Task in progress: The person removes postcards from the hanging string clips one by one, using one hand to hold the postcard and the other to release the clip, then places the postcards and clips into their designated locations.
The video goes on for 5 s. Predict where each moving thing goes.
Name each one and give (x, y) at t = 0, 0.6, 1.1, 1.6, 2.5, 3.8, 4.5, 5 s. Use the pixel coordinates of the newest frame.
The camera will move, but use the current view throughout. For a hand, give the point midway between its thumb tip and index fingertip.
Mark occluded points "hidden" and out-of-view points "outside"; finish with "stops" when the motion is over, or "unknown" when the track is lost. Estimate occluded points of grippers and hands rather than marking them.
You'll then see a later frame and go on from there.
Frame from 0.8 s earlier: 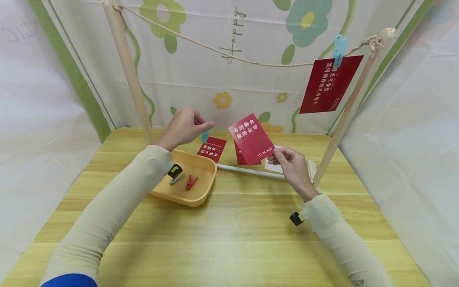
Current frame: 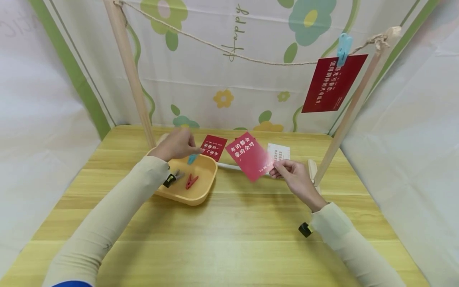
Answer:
red postcard with two short lines of large text: (250, 156) (249, 173) (249, 183) (244, 192) (240, 196) stops
light blue clothespin: (192, 159) (188, 167) (185, 173) (187, 176) stops
left hand: (195, 155) (190, 159) (188, 166) (189, 167) (190, 166) (191, 152) (201, 137) (213, 122)
right hand: (273, 167) (271, 180) (271, 188) (266, 198) (265, 207) (277, 168) (291, 157) (302, 144)

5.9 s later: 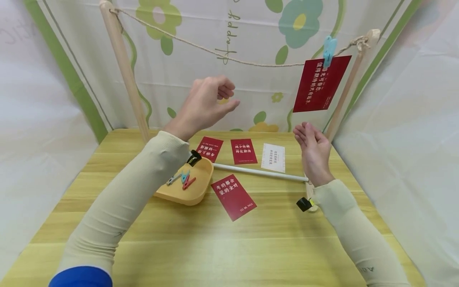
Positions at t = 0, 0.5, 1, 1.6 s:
left hand: (237, 97) (255, 83) (276, 79) (304, 60)
right hand: (307, 123) (308, 113) stops

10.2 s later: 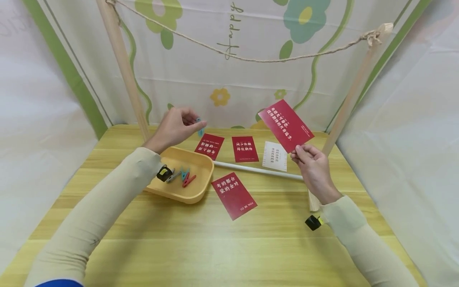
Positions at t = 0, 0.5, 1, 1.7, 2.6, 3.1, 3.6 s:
red postcard with two long lines of text: (285, 126) (283, 133) (284, 142) (287, 161) (284, 185) (282, 194) (280, 192)
light blue clothespin: (200, 128) (193, 147) (191, 160) (192, 170) (195, 173) stops
left hand: (202, 123) (197, 145) (198, 158) (199, 166) (202, 168) (201, 162) (201, 161)
right hand: (299, 147) (298, 154) (300, 164) (304, 181) (306, 197) (304, 205) (300, 205)

